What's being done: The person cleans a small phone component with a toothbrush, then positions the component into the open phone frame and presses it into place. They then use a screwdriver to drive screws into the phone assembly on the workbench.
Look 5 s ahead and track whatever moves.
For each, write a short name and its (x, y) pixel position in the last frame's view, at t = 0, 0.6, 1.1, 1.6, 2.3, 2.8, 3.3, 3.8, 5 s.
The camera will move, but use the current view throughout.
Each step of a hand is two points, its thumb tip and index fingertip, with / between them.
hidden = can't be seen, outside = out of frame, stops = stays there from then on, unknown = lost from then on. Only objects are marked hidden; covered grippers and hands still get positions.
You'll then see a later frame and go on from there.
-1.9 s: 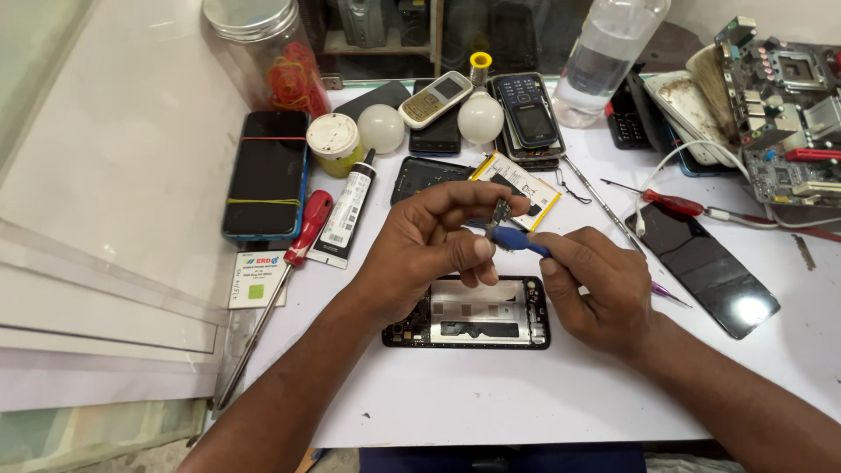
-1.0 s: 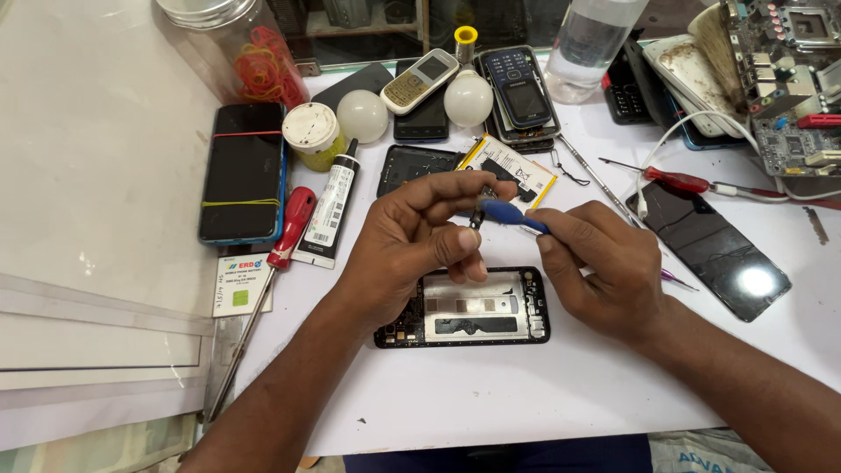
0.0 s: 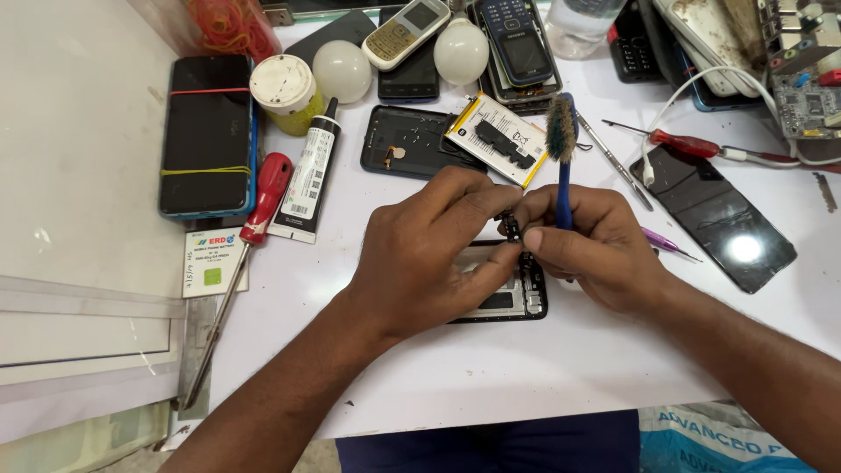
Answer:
blue toothbrush: (564, 191) (592, 185) (589, 187) (578, 182) (575, 197) (583, 203) (612, 144) (594, 159) (628, 188)
small black circuit board: (510, 226) (506, 206) (518, 215) (513, 218) (512, 237) (520, 234) (538, 168) (513, 170) (567, 209)
left hand: (512, 250)/(513, 195) (510, 225)/(508, 182) (492, 211)/(489, 215) (499, 219)/(496, 218) (497, 217)/(497, 229) (512, 212)/(509, 228) (505, 204)/(506, 126) (497, 197)/(507, 142) (549, 228)/(543, 154)
right hand: (536, 239)/(521, 228) (549, 228)/(533, 203) (537, 228)/(529, 223) (531, 227)/(523, 226) (533, 256)/(514, 185) (536, 258)/(519, 198) (547, 202)/(543, 140) (542, 205)/(537, 137) (576, 244)/(573, 180)

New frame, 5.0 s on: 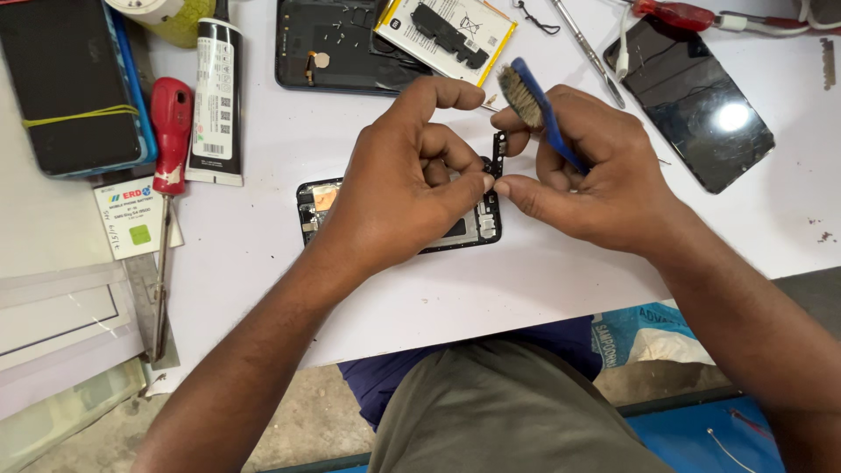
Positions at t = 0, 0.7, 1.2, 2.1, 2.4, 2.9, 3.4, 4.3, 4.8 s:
blue toothbrush: (553, 131) (602, 87) (628, 76) (608, 76) (575, 98) (550, 125) (572, 104) (568, 140) (562, 142)
small black circuit board: (497, 156) (534, 110) (554, 92) (538, 101) (514, 128) (496, 157) (503, 164) stops
left hand: (478, 179)/(473, 99) (460, 178)/(465, 143) (491, 201)/(467, 170) (465, 196)/(463, 158) (475, 177)/(472, 131) (477, 172)/(472, 128) (479, 180)/(477, 132) (480, 152)/(461, 131) (480, 147)/(473, 132)
right hand: (506, 189)/(503, 125) (529, 145)/(541, 83) (543, 123)/(567, 57) (533, 132)/(550, 73) (517, 162)/(523, 98) (507, 185)/(507, 126) (524, 161)/(523, 134) (517, 194)/(506, 120) (516, 196)/(503, 139)

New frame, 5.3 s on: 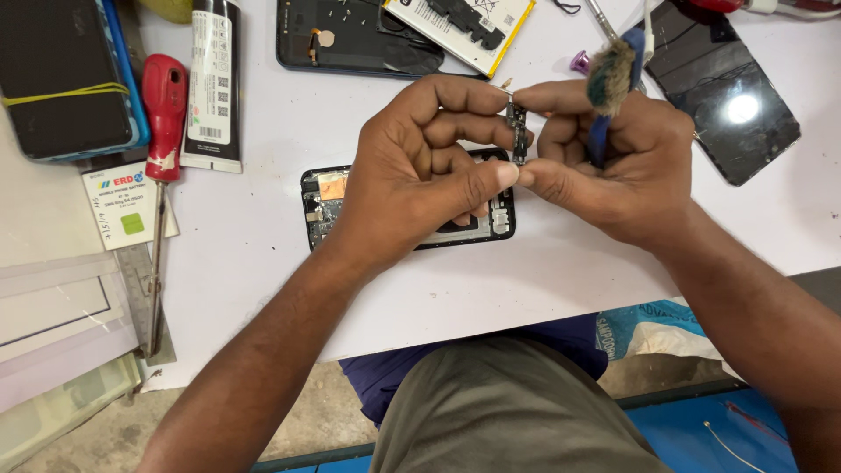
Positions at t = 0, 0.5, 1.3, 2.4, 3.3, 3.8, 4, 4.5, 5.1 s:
blue toothbrush: (608, 110) (580, 111) (530, 137) (545, 112) (547, 106) (541, 107) (550, 107) (541, 107) (536, 111)
small black circuit board: (518, 130) (504, 126) (469, 90) (469, 111) (468, 110) (427, 70) (422, 71) (470, 106) (439, 81)
left hand: (504, 166)/(496, 103) (497, 155)/(491, 91) (454, 131)/(458, 59) (451, 134)/(456, 71) (451, 134)/(457, 64) (411, 105)/(412, 33) (408, 107)/(409, 36) (453, 135)/(458, 67) (424, 112)/(427, 38)
right hand: (526, 172)/(530, 98) (567, 150)/(539, 104) (529, 151)/(539, 140) (538, 121)/(558, 109) (537, 118)/(559, 107) (535, 118)/(551, 108) (544, 115)/(559, 106) (534, 116)/(550, 109) (534, 121)/(545, 106)

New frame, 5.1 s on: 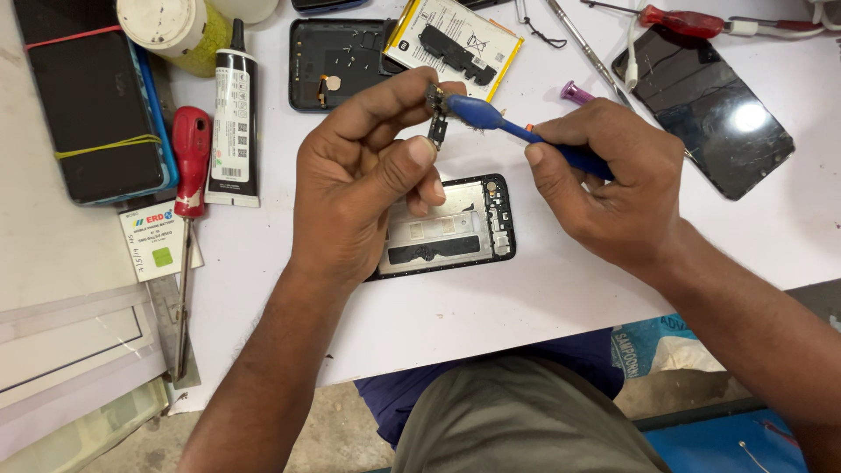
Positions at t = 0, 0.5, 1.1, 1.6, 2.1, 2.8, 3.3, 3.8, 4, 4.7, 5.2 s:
blue toothbrush: (535, 138) (535, 142) (521, 166) (536, 139) (521, 173) (543, 133) (535, 136) (520, 169) (522, 159) (526, 146) (516, 174)
small black circuit board: (438, 117) (464, 139) (450, 118) (456, 138) (453, 127) (466, 143) (450, 133) (449, 121) (450, 120) (456, 146) (449, 129)
left hand: (424, 147)/(425, 78) (451, 165)/(455, 101) (440, 156)/(438, 91) (442, 165)/(440, 98) (439, 160)/(441, 95) (451, 169)/(452, 104) (437, 157)/(434, 91) (440, 160)/(438, 92) (440, 163)/(441, 95) (443, 165)/(450, 108) (440, 165)/(439, 102)
right hand: (533, 147)/(543, 133) (526, 151)/(540, 140) (523, 179)/(531, 169) (531, 151)/(544, 135) (524, 181)/(532, 169) (536, 143)/(552, 133) (531, 148)/(546, 137) (517, 182)/(527, 170) (518, 174)/(526, 160) (520, 157)/(532, 145) (520, 181)/(523, 170)

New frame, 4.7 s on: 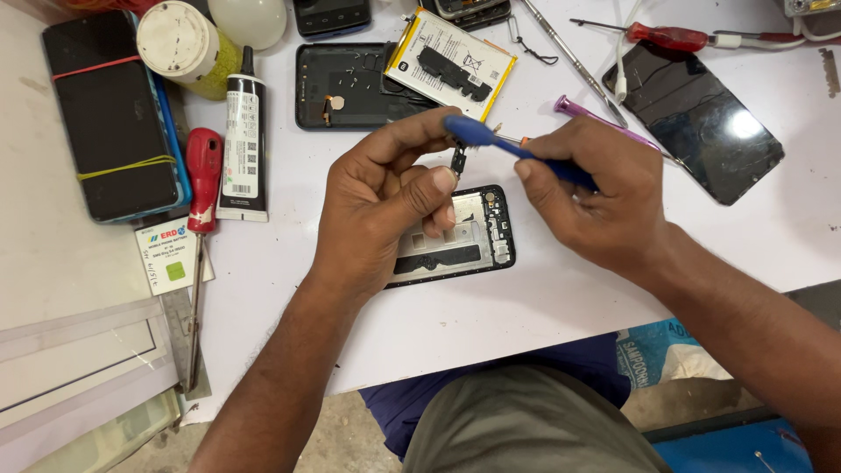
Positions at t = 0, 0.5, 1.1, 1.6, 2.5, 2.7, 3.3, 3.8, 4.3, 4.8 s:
blue toothbrush: (527, 155) (518, 182) (543, 133) (604, 116) (575, 173) (575, 149) (542, 94) (512, 127) (502, 169) (501, 150)
small black circuit board: (459, 156) (452, 140) (463, 153) (475, 184) (514, 217) (520, 187) (487, 110) (452, 123) (446, 128) (438, 147)
left hand: (447, 174)/(453, 120) (445, 174)/(442, 114) (449, 177)/(457, 118) (485, 219)/(482, 153) (512, 268)/(516, 188) (516, 234)/(521, 158) (486, 143)/(481, 90) (449, 151)/(450, 98) (444, 158)/(444, 105) (436, 169)/(444, 120)
right hand: (521, 165)/(533, 153) (522, 188)/(524, 178) (539, 142)/(558, 137) (544, 143)/(547, 146) (547, 194)/(546, 213) (545, 164)/(547, 186) (552, 114)/(527, 143) (513, 141)/(502, 132) (501, 179)/(484, 162) (498, 163)/(493, 148)

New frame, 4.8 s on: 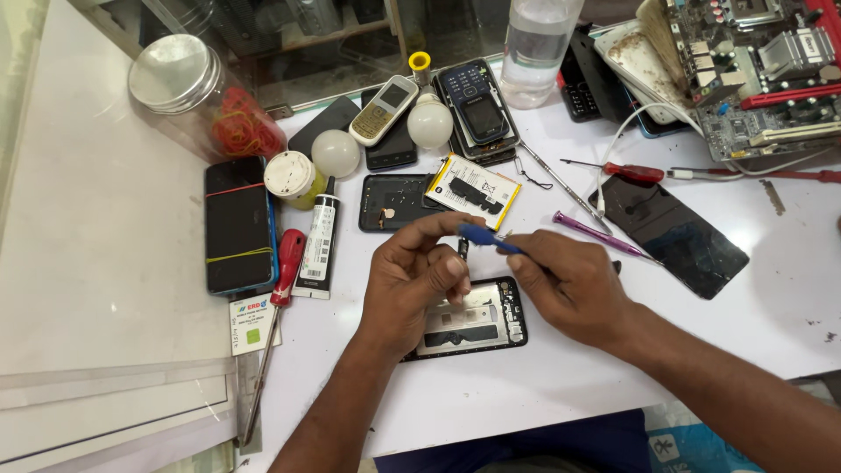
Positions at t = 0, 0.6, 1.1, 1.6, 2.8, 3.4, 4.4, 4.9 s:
blue toothbrush: (516, 250) (520, 246) (542, 237) (537, 239) (528, 244) (529, 247) (544, 231) (550, 225)
small black circuit board: (463, 246) (465, 243) (502, 261) (509, 267) (490, 258) (486, 270) (506, 258) (511, 272)
left hand: (460, 263)/(467, 225) (459, 259)/(467, 224) (505, 290)/(498, 242) (511, 296)/(505, 248) (485, 264)/(480, 254) (489, 277)/(487, 264) (495, 262)/(486, 260) (508, 297)/(514, 241)
right hand: (514, 260)/(509, 248) (517, 257)/(512, 244) (533, 263)/(512, 266) (526, 269)/(526, 283) (507, 275)/(501, 268) (508, 276)/(505, 274) (522, 263)/(521, 258) (537, 263)/(537, 266)

